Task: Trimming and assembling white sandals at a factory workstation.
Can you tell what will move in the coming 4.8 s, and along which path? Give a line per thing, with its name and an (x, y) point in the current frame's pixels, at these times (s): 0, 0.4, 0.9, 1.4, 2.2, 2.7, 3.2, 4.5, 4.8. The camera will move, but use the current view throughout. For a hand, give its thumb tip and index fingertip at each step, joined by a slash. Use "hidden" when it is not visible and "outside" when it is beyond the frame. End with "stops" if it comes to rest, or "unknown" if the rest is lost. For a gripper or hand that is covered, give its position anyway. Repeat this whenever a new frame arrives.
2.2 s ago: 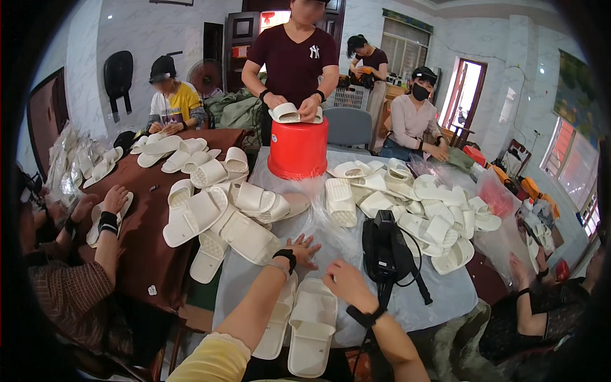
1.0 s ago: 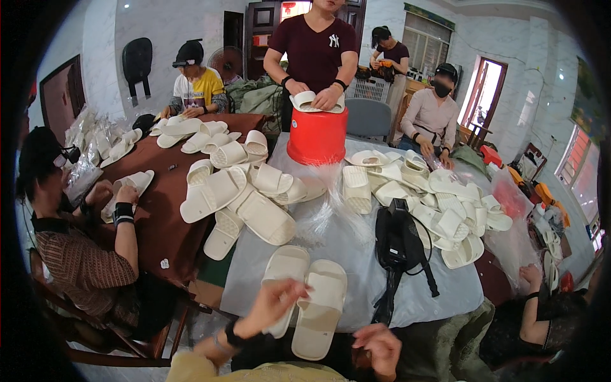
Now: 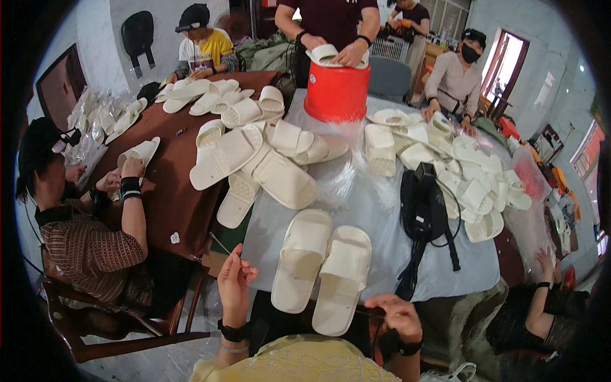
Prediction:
thin clear plastic tie: (223, 245) (292, 283) (300, 241) (308, 232) (320, 217) (351, 238) (346, 254) (312, 213) (311, 215)
left hand: (237, 258)/(241, 247) (287, 289)/(293, 289) (302, 250)/(305, 248) (303, 247)/(304, 241) (314, 220)/(316, 218) (352, 241)/(353, 240) (345, 264)/(345, 259) (311, 211)/(310, 209) (305, 209)/(307, 207)
right hand: (390, 313)/(384, 317) (411, 283)/(401, 295) (308, 217)/(310, 216) (299, 218)/(300, 215) (334, 211)/(326, 209) (324, 308)/(312, 301) (338, 276)/(333, 278) (313, 218)/(316, 213) (322, 216)/(322, 215)

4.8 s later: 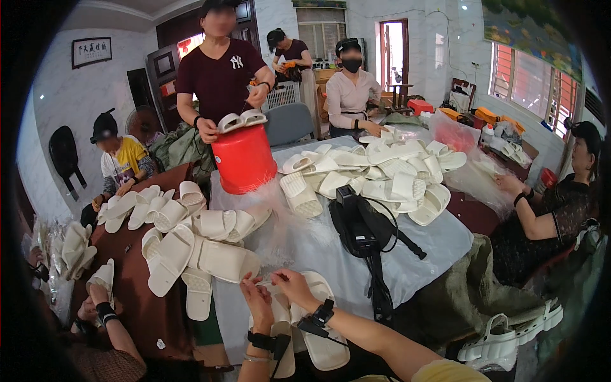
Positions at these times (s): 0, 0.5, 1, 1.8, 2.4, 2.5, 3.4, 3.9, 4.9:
thin clear plastic tie: (264, 281) (276, 274) (278, 270) (271, 275) (269, 271) (269, 271) (270, 276) stops
left hand: (254, 278)/(256, 276) (272, 276)/(274, 279) (283, 277)/(283, 281) (276, 280)/(273, 274) (265, 278)/(268, 276) (265, 278)/(267, 277) (268, 281)/(270, 280) (257, 283)/(260, 282) (263, 280)/(266, 279)
right hand: (272, 277)/(273, 276) (283, 268)/(277, 269) (282, 267)/(277, 269) (271, 272)/(266, 274) (277, 267)/(271, 265) (277, 267)/(272, 267) (276, 271)/(273, 272) (267, 275)/(266, 274) (269, 275)/(269, 274)

